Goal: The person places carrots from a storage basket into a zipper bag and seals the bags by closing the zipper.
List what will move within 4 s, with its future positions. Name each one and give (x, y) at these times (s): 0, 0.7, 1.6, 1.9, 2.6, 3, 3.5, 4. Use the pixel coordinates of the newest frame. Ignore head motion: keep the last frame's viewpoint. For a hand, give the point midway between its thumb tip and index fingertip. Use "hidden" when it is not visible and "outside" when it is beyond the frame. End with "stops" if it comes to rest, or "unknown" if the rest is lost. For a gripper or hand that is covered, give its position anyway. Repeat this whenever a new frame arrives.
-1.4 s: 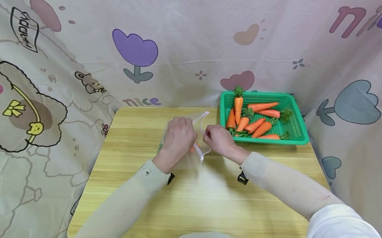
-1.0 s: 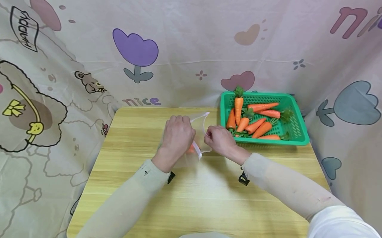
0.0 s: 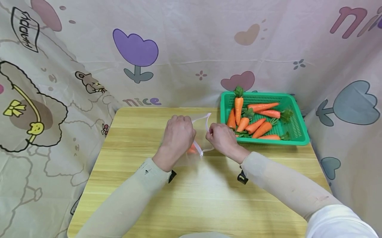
thick carrot with green stalks: (262, 107) (262, 107) (262, 107) (262, 107) (258, 106) (258, 106) (259, 107) (270, 110)
right hand: (207, 135) (218, 126) (265, 103) (267, 105) (266, 106) (268, 106) (269, 108) (278, 112)

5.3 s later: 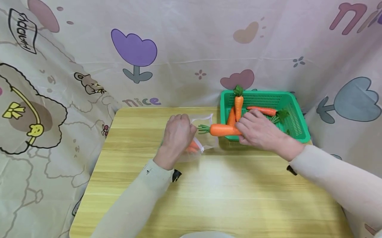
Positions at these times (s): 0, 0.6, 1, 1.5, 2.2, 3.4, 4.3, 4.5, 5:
thick carrot with green stalks: (226, 130) (207, 131) (203, 133) (199, 137) hidden hidden hidden hidden hidden
right hand: (238, 130) (212, 131) (207, 133) (220, 142) (207, 136) (211, 138) (216, 134) (220, 132) (248, 115)

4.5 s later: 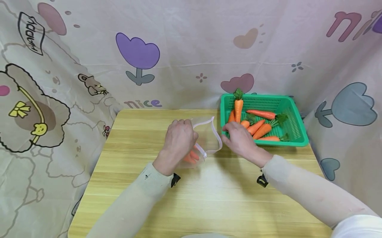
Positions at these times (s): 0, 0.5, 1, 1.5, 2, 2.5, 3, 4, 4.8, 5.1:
orange carrot with green leaves: (255, 127) (255, 127) (255, 127) (255, 127) (255, 127) (257, 124) (261, 122) (238, 124) (204, 129) (202, 132)
right hand: (220, 134) (247, 117) (261, 116) (260, 121) (257, 124) (264, 120) (268, 122) (249, 125) (207, 132) (205, 132)

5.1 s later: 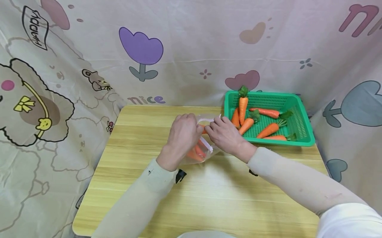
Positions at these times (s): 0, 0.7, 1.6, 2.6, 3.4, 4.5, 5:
orange carrot with green leaves: (204, 131) (200, 136) (198, 140) hidden hidden hidden hidden
left hand: (193, 127) (185, 124) (186, 139) (188, 128) stops
right hand: (207, 131) (221, 137) (207, 137) (210, 140) (236, 123) (276, 128) (274, 128)

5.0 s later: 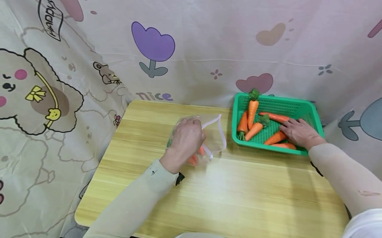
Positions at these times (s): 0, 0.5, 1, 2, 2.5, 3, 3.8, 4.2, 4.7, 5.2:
clear zipper bag: (200, 139) (200, 140) (199, 141) (199, 140) (198, 139) (199, 138) (201, 140) (201, 137) (198, 141) (196, 148)
tapered carrot with green stalks: (276, 138) (282, 136) (290, 130) (269, 122) (257, 123) (230, 131) (205, 133) (199, 140) (201, 147) (199, 146)
left hand: (194, 132) (194, 132) (195, 132) (194, 129) (192, 129) (192, 127) (197, 126) (193, 124) (194, 130) (189, 138)
right hand: (284, 134) (291, 134) (303, 131) (287, 123) (278, 123) (247, 130) (212, 131) (227, 137) (212, 141) (204, 138)

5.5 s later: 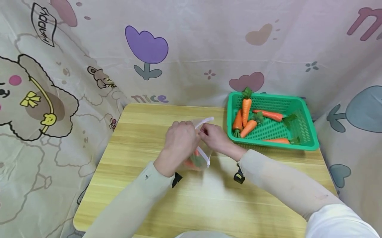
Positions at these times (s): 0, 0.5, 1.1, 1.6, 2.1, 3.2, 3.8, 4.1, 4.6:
clear zipper bag: (193, 145) (195, 140) stops
carrot with leafy top: (248, 128) (248, 128) (248, 128) (248, 128) (246, 128) (267, 122) (253, 116) (227, 125) (206, 132)
right hand: (198, 135) (217, 139) (249, 118) (250, 124) (251, 126) (278, 125) (268, 121) (241, 128) (212, 133)

